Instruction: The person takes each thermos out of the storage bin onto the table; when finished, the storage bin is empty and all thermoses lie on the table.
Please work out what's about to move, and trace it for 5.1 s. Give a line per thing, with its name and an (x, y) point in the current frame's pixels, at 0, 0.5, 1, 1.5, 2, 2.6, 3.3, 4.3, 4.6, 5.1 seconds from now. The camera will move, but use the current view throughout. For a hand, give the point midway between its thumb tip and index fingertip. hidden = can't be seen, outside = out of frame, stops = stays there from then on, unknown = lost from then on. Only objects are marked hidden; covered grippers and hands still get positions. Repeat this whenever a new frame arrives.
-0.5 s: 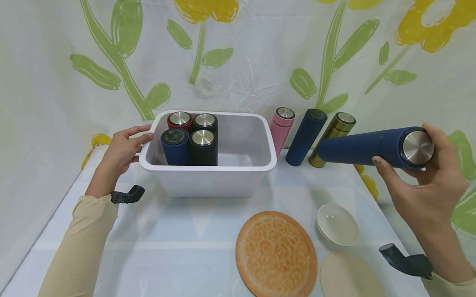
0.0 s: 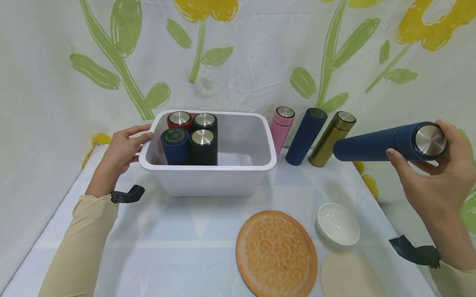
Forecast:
blue thermos with silver lid: (388, 144) (395, 139) (385, 135) (371, 138) (361, 143) (358, 141) stops
right hand: (413, 137) (416, 128) (403, 120) (386, 121) (374, 125) (372, 120) (375, 118) (399, 109) (384, 111) (361, 110)

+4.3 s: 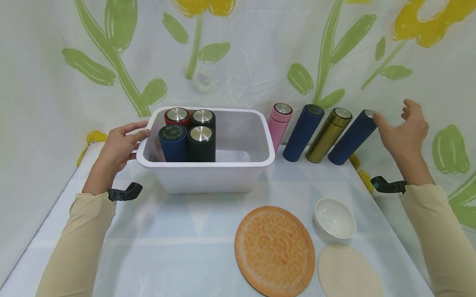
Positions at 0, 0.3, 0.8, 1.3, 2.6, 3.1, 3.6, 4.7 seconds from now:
right hand: (394, 105) (381, 107) (358, 107) (337, 108) (252, 131) (233, 139) (212, 138) (194, 139)

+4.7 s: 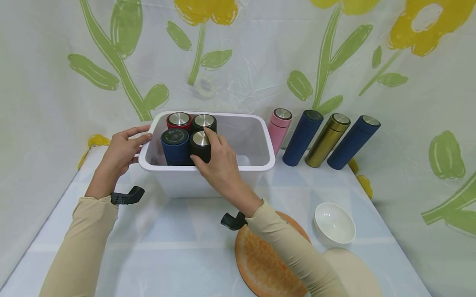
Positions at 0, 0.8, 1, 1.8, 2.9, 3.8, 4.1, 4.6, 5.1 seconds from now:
black thermos with silver lid: (200, 148) (216, 144) (225, 141) (257, 122) (308, 130) (284, 156) (281, 159) (281, 160) (284, 152)
right hand: (196, 143) (213, 134) (222, 131) (264, 103) (321, 108) (289, 135) (285, 139) (285, 140) (289, 135)

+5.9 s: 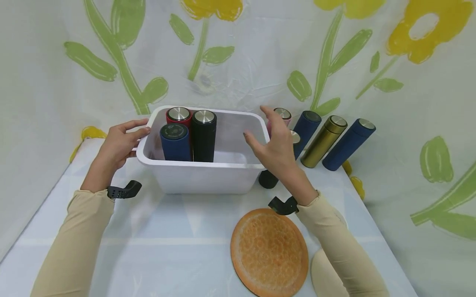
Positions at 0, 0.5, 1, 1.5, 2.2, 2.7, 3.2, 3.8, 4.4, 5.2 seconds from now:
black thermos with silver lid: (204, 137) (204, 137) (204, 137) (204, 137) (206, 141) (214, 142) (230, 140) (248, 135) (277, 143) (334, 160)
right hand: (251, 119) (222, 118) (208, 117) (200, 121) (201, 128) (210, 132) (236, 130) (263, 130) (300, 142) (364, 162)

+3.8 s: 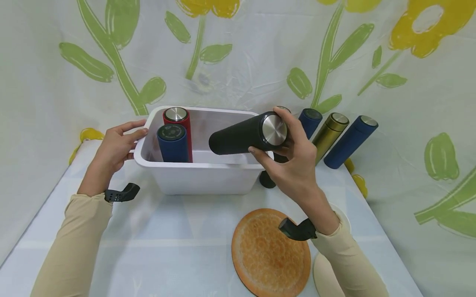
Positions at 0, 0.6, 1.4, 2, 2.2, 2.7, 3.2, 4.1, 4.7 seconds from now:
black thermos with silver lid: (247, 135) (278, 143) (350, 157) (367, 163) (367, 162) (367, 160) (358, 158) (334, 159) (325, 161)
right hand: (262, 131) (300, 143) (366, 163) (385, 167) (380, 163) (380, 161) (367, 157) (338, 153) (328, 152)

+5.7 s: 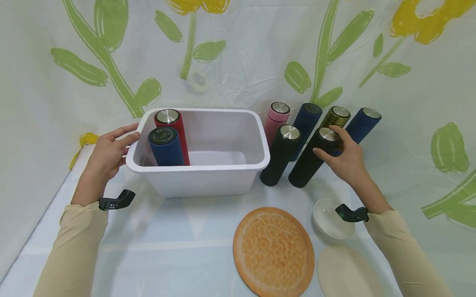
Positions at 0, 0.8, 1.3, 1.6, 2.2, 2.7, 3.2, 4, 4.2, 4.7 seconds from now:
right hand: (322, 138) (326, 140) (330, 134) (321, 127) (294, 129) (269, 132) (236, 132) (191, 141) (182, 142) (165, 143)

